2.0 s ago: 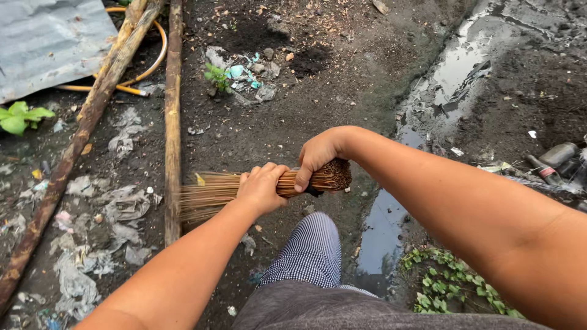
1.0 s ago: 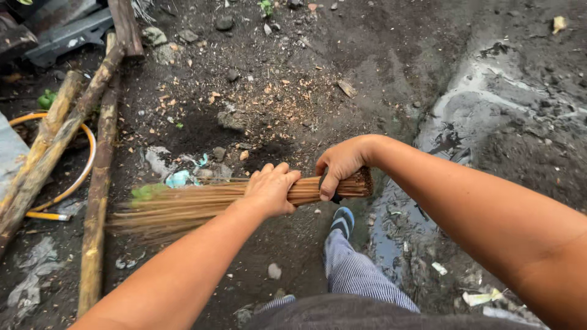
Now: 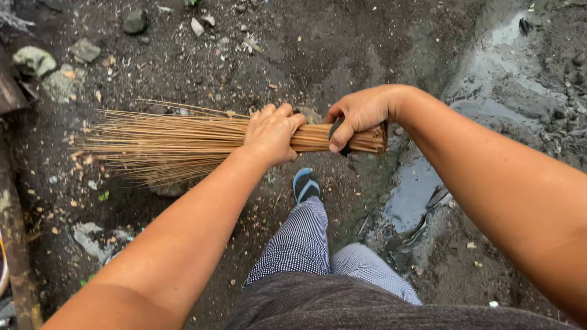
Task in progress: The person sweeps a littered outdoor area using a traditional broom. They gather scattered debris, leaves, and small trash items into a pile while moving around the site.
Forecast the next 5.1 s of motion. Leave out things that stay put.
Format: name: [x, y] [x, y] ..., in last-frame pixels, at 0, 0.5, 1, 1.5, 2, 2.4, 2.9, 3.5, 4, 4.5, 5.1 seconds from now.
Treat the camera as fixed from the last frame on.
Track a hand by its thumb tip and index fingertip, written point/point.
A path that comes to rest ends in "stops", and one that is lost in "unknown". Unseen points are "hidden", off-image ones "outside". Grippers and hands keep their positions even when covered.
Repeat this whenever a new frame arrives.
stick broom with black band: [240, 139] outside outside outside outside outside outside outside outside outside outside
left hand: [292, 160]/[302, 125] [332, 19]/outside outside outside outside outside outside outside outside outside outside
right hand: [334, 150]/[330, 139] outside outside outside outside outside outside outside outside outside outside

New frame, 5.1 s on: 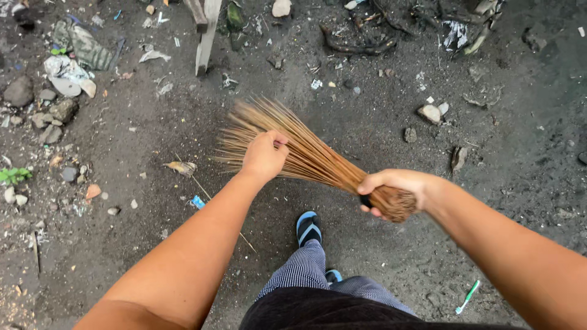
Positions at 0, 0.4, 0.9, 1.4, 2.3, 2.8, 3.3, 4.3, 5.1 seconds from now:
stick broom with black band: [319, 163] [394, 81] [386, 118] [456, 54] [411, 116] [398, 95] [438, 6] [440, 16] [318, 145]
left hand: [283, 147]/[282, 141] [307, 137]/[307, 133] [350, 117]/[345, 115] [388, 102]/[382, 100] [337, 135]/[333, 132] [334, 115]/[332, 111] [339, 99]/[334, 97] [363, 79]/[356, 78] [307, 150]/[299, 158]
right hand: [361, 189]/[362, 198] [403, 127]/[404, 132] [431, 135]/[424, 143] [440, 97]/[437, 102] [408, 145]/[408, 151] [447, 122]/[444, 132] [426, 43]/[426, 50] [478, 30]/[465, 43] [356, 133]/[349, 145]

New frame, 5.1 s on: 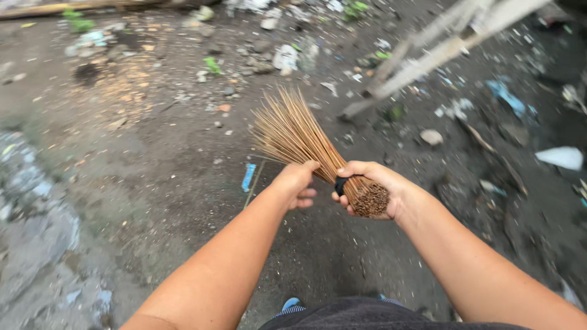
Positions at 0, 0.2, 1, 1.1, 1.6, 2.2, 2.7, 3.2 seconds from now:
stick broom with black band: [319, 154] [277, 156] [295, 212] [292, 244] outside outside outside outside
left hand: [317, 164]/[311, 171] [285, 153]/[300, 171] [300, 209]/[315, 217] [297, 235]/[313, 246] outside outside outside outside
right hand: [343, 171]/[336, 180] [292, 159]/[290, 173] [310, 222]/[310, 231] [309, 251]/[310, 258] outside outside outside outside

